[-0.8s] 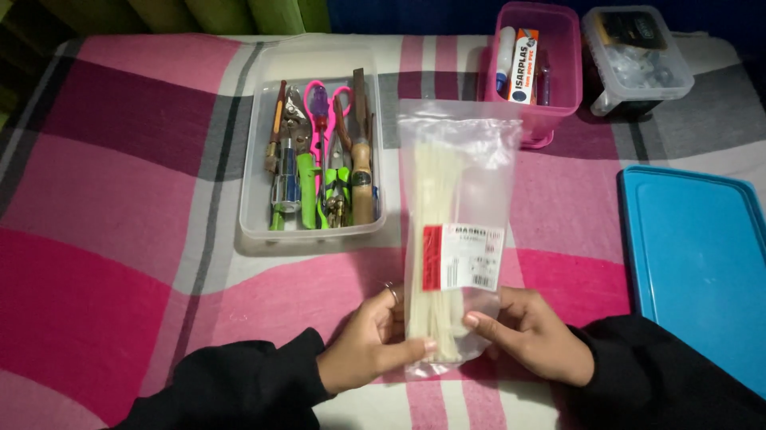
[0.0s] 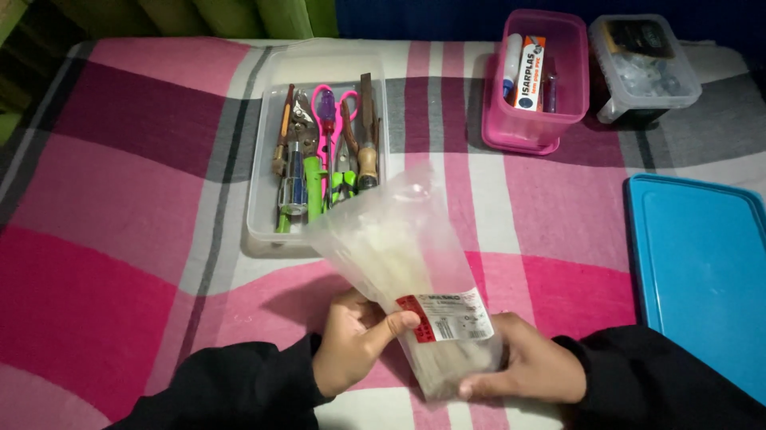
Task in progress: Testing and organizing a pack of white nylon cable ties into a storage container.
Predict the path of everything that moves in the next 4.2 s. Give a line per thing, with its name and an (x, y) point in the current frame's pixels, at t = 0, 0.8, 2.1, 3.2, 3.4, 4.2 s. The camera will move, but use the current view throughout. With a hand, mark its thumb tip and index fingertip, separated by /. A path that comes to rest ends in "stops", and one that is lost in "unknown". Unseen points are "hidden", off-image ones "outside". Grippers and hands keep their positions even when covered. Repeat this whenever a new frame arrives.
clear plastic bag of white cable ties: (413, 293) (252, 145) (341, 148) (350, 158) (335, 128) (273, 151)
left hand: (410, 316)/(415, 295) (261, 160)/(250, 116) (378, 181)/(342, 123) (341, 160)/(286, 108) (320, 128)/(325, 113) (261, 129)/(272, 119)
right hand: (462, 392)/(444, 340) (499, 325)/(443, 322) (493, 321)/(443, 342) (476, 329)/(441, 321) (474, 332)/(440, 333) (469, 336)/(442, 350)

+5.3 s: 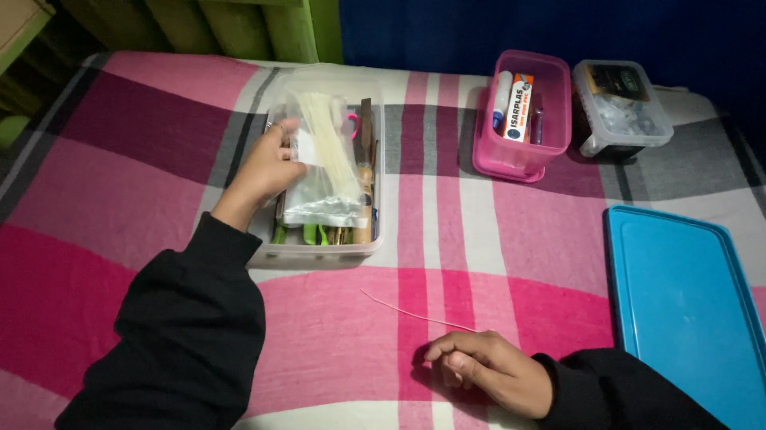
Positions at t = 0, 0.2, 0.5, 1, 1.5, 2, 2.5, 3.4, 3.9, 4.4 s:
clear plastic bag of white cable ties: (323, 158) (323, 153) (328, 163) (330, 157) (331, 158) (331, 160) (326, 152) (341, 163) (352, 156) (352, 156)
left hand: (304, 168)/(298, 120) (303, 156)/(302, 106) (312, 168)/(313, 133) (315, 160)/(313, 126) (316, 159)/(310, 121) (298, 183)/(317, 142) (309, 149)/(309, 111) (341, 177)/(324, 144) (387, 210)/(387, 178) (405, 325)/(404, 318)
right hand: (449, 356)/(428, 363) (447, 356)/(426, 363) (448, 352)/(427, 359) (445, 355)/(426, 361) (444, 361)/(425, 362) (442, 365)/(427, 366) (442, 365)/(425, 364) (444, 363)/(431, 365) (467, 338)/(461, 296) (457, 363)/(449, 318)

